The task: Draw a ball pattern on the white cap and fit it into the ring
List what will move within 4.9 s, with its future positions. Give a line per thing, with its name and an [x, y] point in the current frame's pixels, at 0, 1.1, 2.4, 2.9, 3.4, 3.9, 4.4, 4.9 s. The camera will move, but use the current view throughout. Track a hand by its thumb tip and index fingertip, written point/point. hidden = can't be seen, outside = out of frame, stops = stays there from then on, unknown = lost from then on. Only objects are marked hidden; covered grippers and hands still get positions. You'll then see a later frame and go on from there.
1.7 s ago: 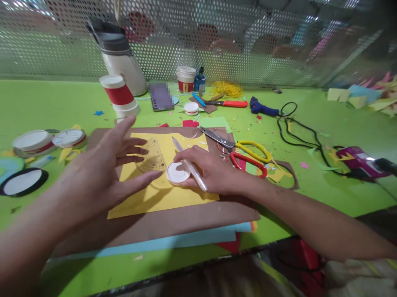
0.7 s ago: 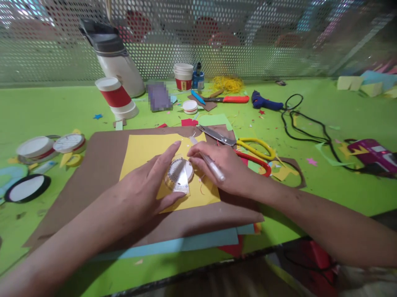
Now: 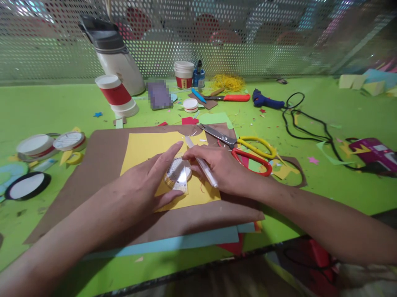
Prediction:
white pen with clear barrel: [202, 163] [197, 165] [224, 142] [215, 152] stops
right hand: [189, 166]/[183, 164] [184, 180]/[182, 167] [194, 146]/[188, 150] [190, 154]/[193, 164] [189, 156]/[192, 166] stops

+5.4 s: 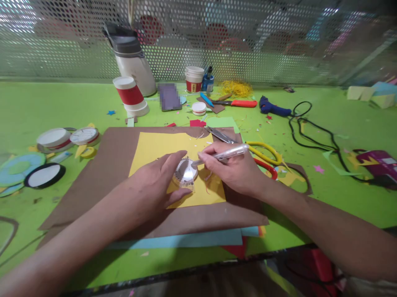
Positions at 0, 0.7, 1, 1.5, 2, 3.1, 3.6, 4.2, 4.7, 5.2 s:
clear plastic protractor: [183, 174] [183, 173] [184, 173] [183, 173] [184, 173] [184, 173] [182, 174] [155, 153] [171, 167] [183, 175]
white pen with clear barrel: [221, 155] [221, 156] [220, 160] [215, 157] [217, 160] [221, 160] [229, 147] [201, 160] [221, 150] [218, 153]
left hand: [188, 187]/[186, 157] [192, 188]/[186, 159] [190, 188]/[188, 166] [190, 189]/[186, 164] [190, 188]/[185, 171] [191, 187]/[185, 171] [191, 186]/[187, 154] [164, 163]/[144, 114] [180, 182]/[169, 130] [189, 188]/[189, 144]
right hand: [199, 156]/[200, 165] [198, 158]/[198, 167] [196, 160]/[198, 170] [191, 158]/[198, 169] [194, 160]/[201, 173] [197, 163]/[202, 175] [203, 143]/[197, 146] [188, 178]/[183, 163] [191, 156]/[204, 153] [202, 153]/[204, 152]

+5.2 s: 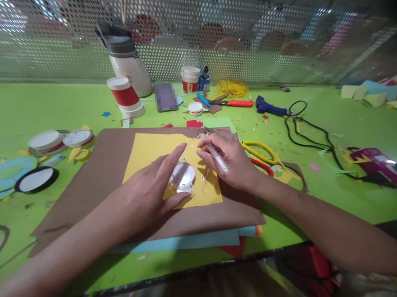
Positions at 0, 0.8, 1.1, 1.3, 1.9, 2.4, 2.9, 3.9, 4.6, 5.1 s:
white pen with clear barrel: [215, 153] [215, 147] [222, 146] [219, 154] [216, 155] stops
left hand: [186, 190]/[185, 145] [185, 189]/[185, 155] [184, 189]/[183, 156] [185, 190]/[182, 158] [187, 188]/[182, 158] [187, 191]/[183, 161] [187, 190]/[183, 161] [187, 189]/[183, 163] stops
right hand: [199, 154]/[200, 153] [199, 149]/[193, 150] [199, 153]/[197, 161] [198, 159]/[199, 167] [195, 163]/[197, 170] [195, 163]/[195, 171] stops

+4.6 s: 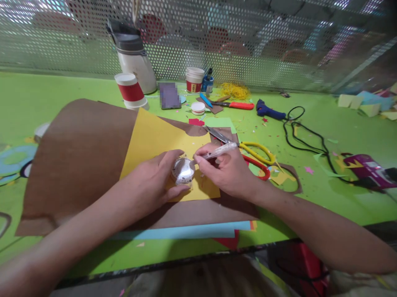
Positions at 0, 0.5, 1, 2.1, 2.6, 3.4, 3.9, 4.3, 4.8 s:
clear plastic protractor: [181, 172] [181, 172] [180, 172] [180, 172] [177, 170] [172, 166] [181, 174] stops
white pen with clear barrel: [215, 153] [215, 154] [215, 155] [221, 150] [199, 158] [207, 159] [204, 167] [200, 167] [220, 139]
right hand: [195, 158]/[196, 167] [194, 159]/[196, 168] [195, 161]/[198, 172] [200, 154]/[201, 164] [189, 177]/[181, 156] [183, 178]/[197, 157] [196, 182]/[189, 166] [193, 178]/[187, 163] [199, 143]/[197, 145]

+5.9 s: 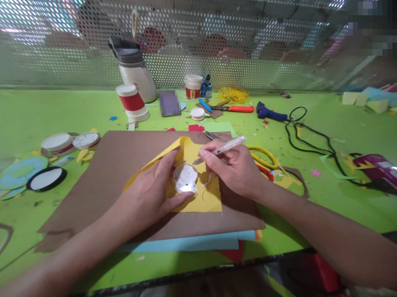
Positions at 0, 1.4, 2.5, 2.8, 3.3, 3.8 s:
clear plastic protractor: [184, 179] [170, 175] stops
white pen with clear barrel: [219, 151] [214, 162] [215, 159] [212, 162] [213, 158] [222, 144]
left hand: [192, 192]/[179, 150] [171, 188]/[170, 143] [172, 189]/[168, 143] [172, 188]/[167, 141] [173, 187]/[167, 143] [172, 189]/[168, 148]
right hand: [198, 152]/[200, 161] [189, 168]/[191, 173] [193, 164]/[194, 172] [189, 169]/[191, 175] [187, 162]/[196, 172] [201, 139]/[208, 160]

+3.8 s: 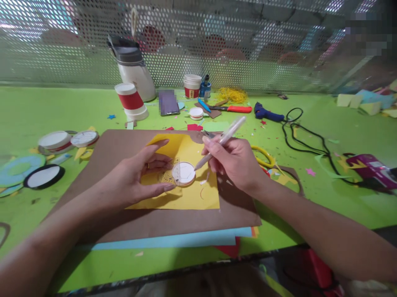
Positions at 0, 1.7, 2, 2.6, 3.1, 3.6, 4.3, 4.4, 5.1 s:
clear plastic protractor: [169, 172] [165, 176] [171, 180] [182, 179] stops
white pen with clear barrel: [220, 143] hidden [326, 215] [226, 155] [218, 158] [218, 160] stops
left hand: [170, 187]/[167, 147] [172, 187]/[170, 145] [181, 191]/[175, 143] [186, 189]/[182, 148] [185, 188]/[183, 148] [188, 188]/[184, 151] [190, 188]/[184, 153] [189, 188]/[184, 152] [189, 188]/[182, 155]

